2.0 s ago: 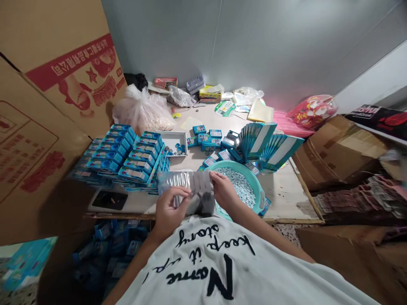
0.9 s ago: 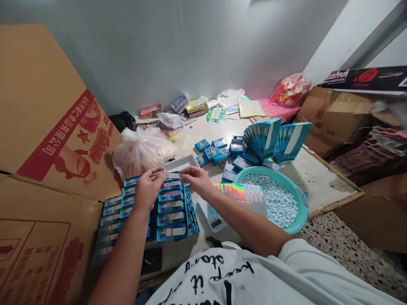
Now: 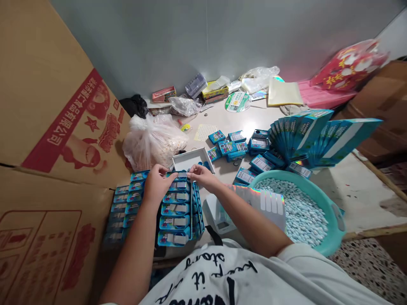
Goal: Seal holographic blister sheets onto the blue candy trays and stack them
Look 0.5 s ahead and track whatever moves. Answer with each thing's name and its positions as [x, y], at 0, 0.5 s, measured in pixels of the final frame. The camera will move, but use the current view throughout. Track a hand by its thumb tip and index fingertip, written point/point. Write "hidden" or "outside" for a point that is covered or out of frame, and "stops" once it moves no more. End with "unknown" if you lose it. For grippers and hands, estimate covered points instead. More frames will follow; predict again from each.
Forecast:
left hand: [176, 173]/[168, 172] [119, 212]/[119, 207]
right hand: [185, 175]/[192, 174] [203, 202]/[212, 206]

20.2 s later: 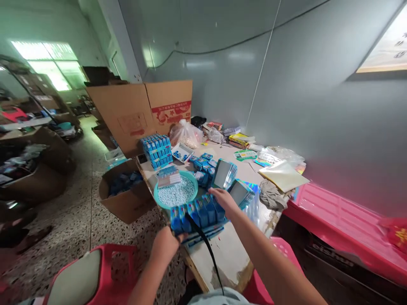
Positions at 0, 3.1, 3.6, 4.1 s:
stack of blue candy trays: [197, 219] hidden [213, 233] [213, 233]
clear plastic bag: hidden [147, 148] [138, 145] [112, 150]
right hand: [211, 187]/[209, 192] [144, 153]/[144, 154] [135, 150]/[135, 151] [117, 148]/[116, 151]

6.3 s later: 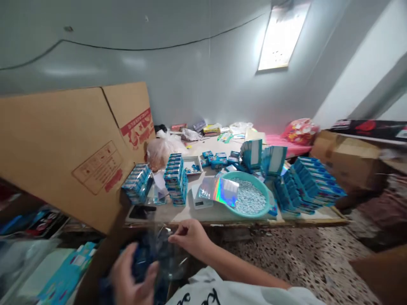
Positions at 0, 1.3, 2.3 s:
clear plastic bag: [162, 250] [184, 207] [200, 228]
left hand: [165, 255]/[152, 239] [206, 237]/[211, 218] [197, 230]/[197, 232]
right hand: [169, 239]/[178, 239] [183, 192]/[168, 199] [201, 230]/[194, 235]

